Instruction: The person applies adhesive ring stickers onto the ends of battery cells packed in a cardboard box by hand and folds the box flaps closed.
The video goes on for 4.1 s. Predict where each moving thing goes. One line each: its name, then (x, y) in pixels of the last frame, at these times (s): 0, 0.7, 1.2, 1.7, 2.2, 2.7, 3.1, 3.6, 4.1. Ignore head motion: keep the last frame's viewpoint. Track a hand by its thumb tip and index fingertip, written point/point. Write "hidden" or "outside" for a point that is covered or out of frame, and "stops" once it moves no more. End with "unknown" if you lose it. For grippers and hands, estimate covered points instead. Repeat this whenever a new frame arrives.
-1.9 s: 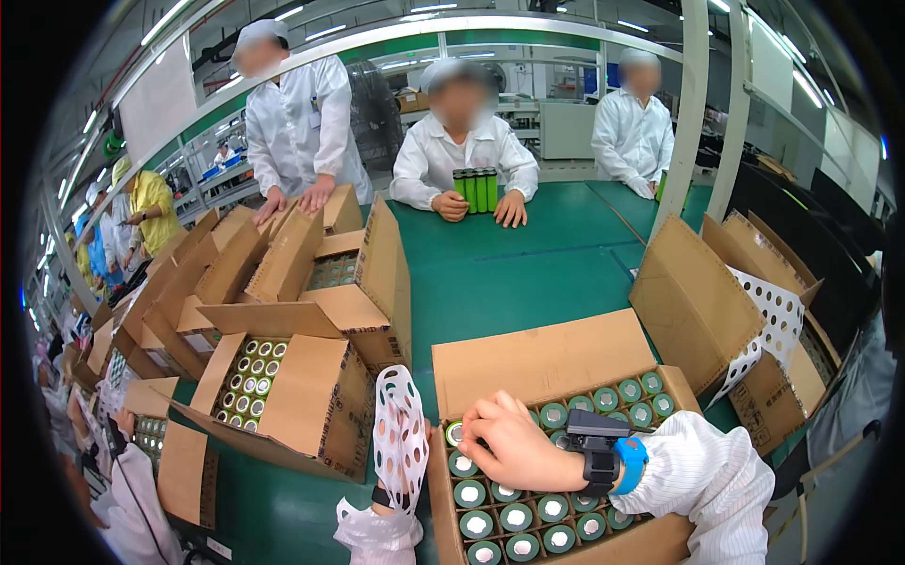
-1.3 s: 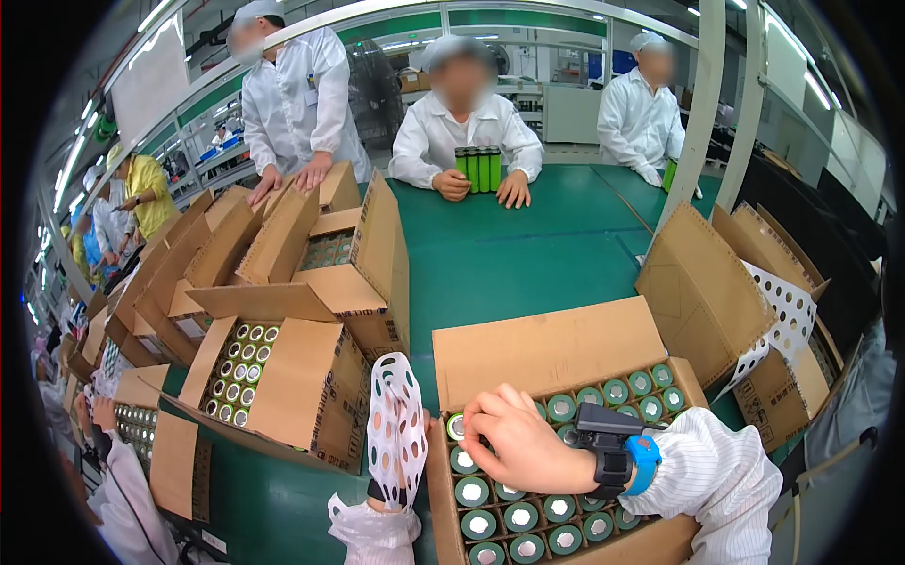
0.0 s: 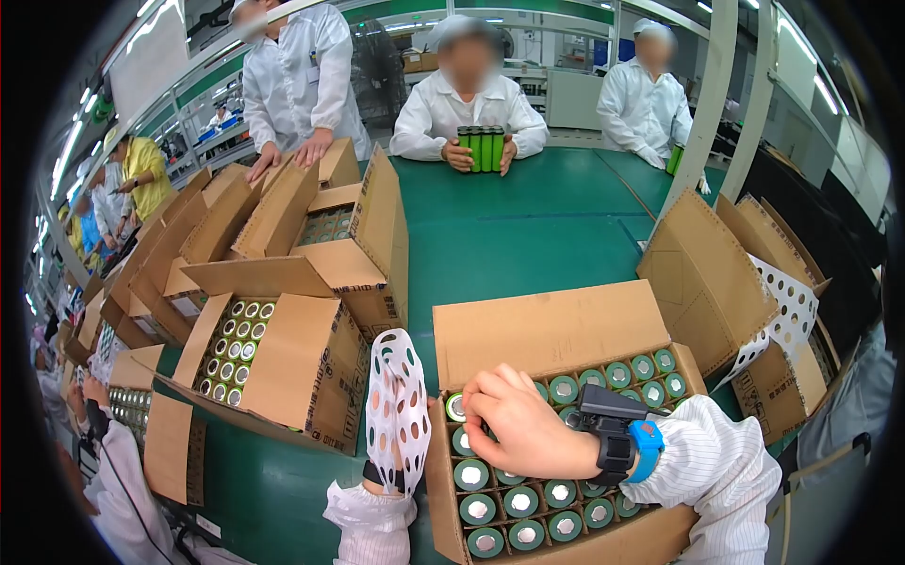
white sheet of ring stickers: (397, 410) (399, 411) (398, 410) (395, 410) (388, 401) (414, 459) (462, 489) (452, 494) (352, 432)
dark green ring sticker: hidden hidden hidden hidden hidden hidden (461, 416) (467, 425) (457, 389)
left hand: (384, 391)/(401, 373) (386, 393)/(401, 374) (387, 396)/(398, 380) (365, 388)/(393, 380) (384, 359)/(415, 363) (377, 386)/(389, 401) (451, 414)/(445, 437) (444, 413)/(441, 438) (371, 376)/(393, 387)
right hand: (476, 425)/(473, 412) (475, 424)/(480, 413) (486, 452)/(464, 442) (478, 473)/(467, 465) (485, 493)/(485, 483) (484, 395)/(481, 391) (470, 419)/(467, 404) (478, 417)/(481, 407) (468, 381)/(478, 380)

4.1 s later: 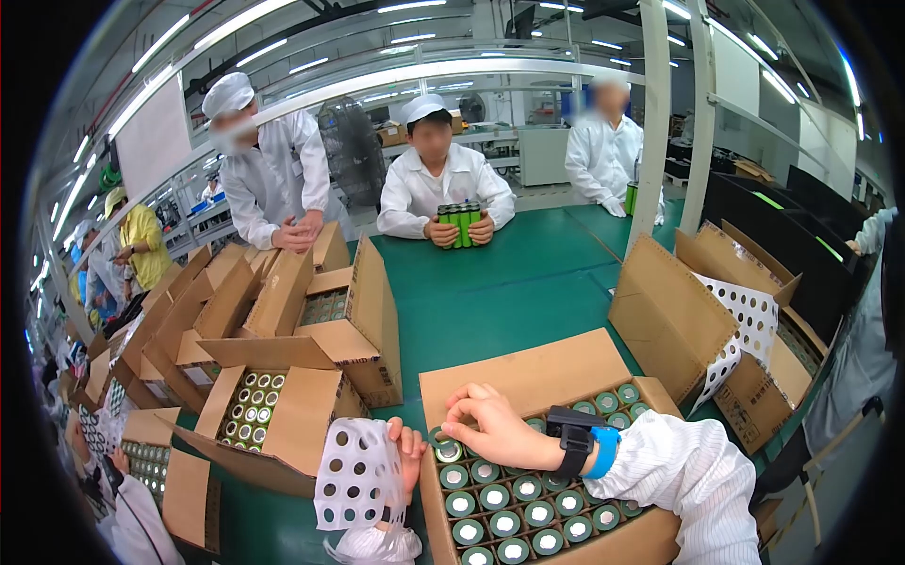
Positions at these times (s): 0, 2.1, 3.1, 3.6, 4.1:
dark green ring sticker: (441, 434) hidden (449, 450) stops

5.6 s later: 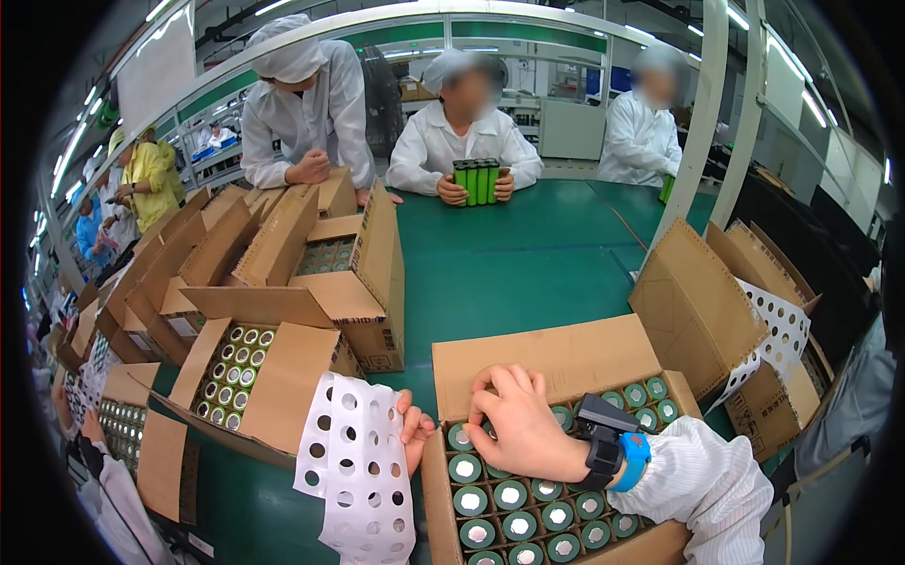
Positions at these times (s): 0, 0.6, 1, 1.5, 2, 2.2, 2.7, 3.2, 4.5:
cardboard box of battery cells with dark green rings: (561, 469) (561, 469) (561, 469) (561, 469) (561, 469) (583, 479) (582, 471) (579, 474) (602, 468)
white sheet of ring stickers: (356, 463) (357, 466) (355, 457) outside outside outside outside outside outside
left hand: (354, 411)/(388, 401) (352, 412)/(384, 403) (364, 413)/(390, 410) (294, 528)/(303, 517) outside outside outside outside outside/(497, 562)
right hand: (476, 425)/(483, 417) (468, 444)/(457, 431) (473, 476)/(455, 467) (481, 472)/(479, 471) (759, 537)/(759, 524) (749, 491)/(746, 467) (773, 449)/(769, 431) (781, 451)/(786, 410) (732, 498)/(701, 475)

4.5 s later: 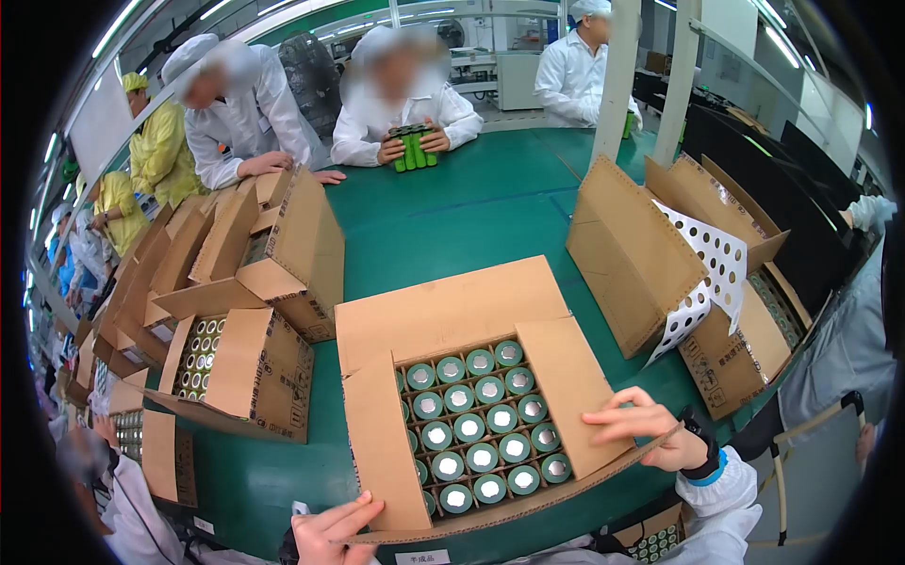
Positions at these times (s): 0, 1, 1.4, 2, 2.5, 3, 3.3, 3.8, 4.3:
cardboard box of battery cells with dark green rings: (478, 421) (479, 401) (488, 433) (502, 363) (505, 298) (492, 219) (488, 201) stops
white sheet of ring stickers: (304, 516) (328, 545) (327, 531) (357, 444) (301, 498) (260, 536) (244, 500) (244, 448) (252, 460)
left hand: (373, 534)/(375, 504) (473, 522)/(449, 491) (478, 516)/(447, 488) (403, 380)/(398, 325) (387, 478)/(387, 469) (209, 483)/(216, 480) (182, 453)/(206, 459) (177, 418)/(188, 410) (180, 423)/(188, 414)
right hand: (637, 471)/(600, 437) (488, 302)/(495, 258) (582, 457)/(554, 398) (506, 499)/(495, 461) (470, 391)/(467, 358) (467, 270)/(466, 235) (464, 241)/(465, 205) (279, 346)/(285, 322) (274, 332)/(282, 329)

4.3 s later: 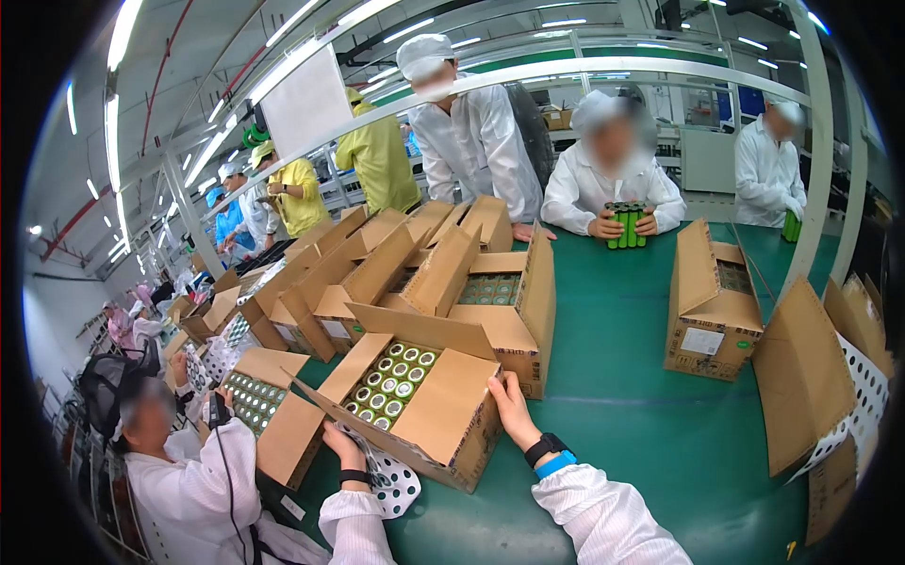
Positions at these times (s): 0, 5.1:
cardboard box of light green battery cells: (406, 403) (649, 507)
left hand: (325, 418)/(336, 413) outside
right hand: (492, 381)/(494, 378) (716, 448)/(717, 434)

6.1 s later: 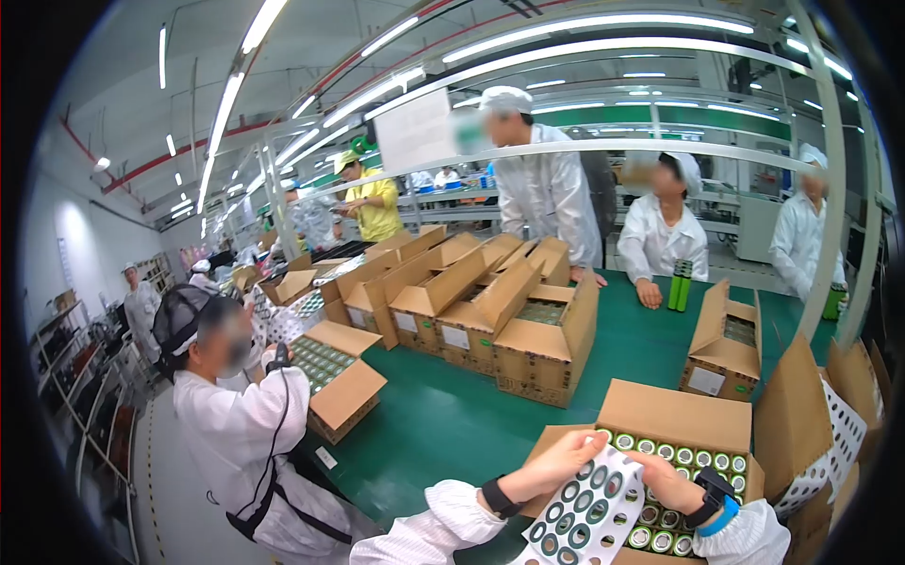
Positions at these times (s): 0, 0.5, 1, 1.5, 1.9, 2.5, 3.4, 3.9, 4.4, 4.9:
white sheet of ring stickers: (584, 511) (604, 487) (605, 479) (603, 485) (605, 485) (607, 487) (609, 487) stops
left hand: (607, 432)/(612, 448) (608, 457)/(611, 432) (614, 449)/(620, 419) (614, 439)/(616, 429) (613, 439)/(613, 436) (614, 441)/(613, 438) stops
right hand: (639, 470)/(612, 460) (644, 459)/(642, 436) (640, 461)/(650, 431) (642, 462)/(647, 441) (644, 452)/(649, 439) (649, 450)/(650, 444) (636, 467)/(646, 446) (642, 461)/(650, 440) (644, 459)/(652, 437) (646, 461)/(659, 439)

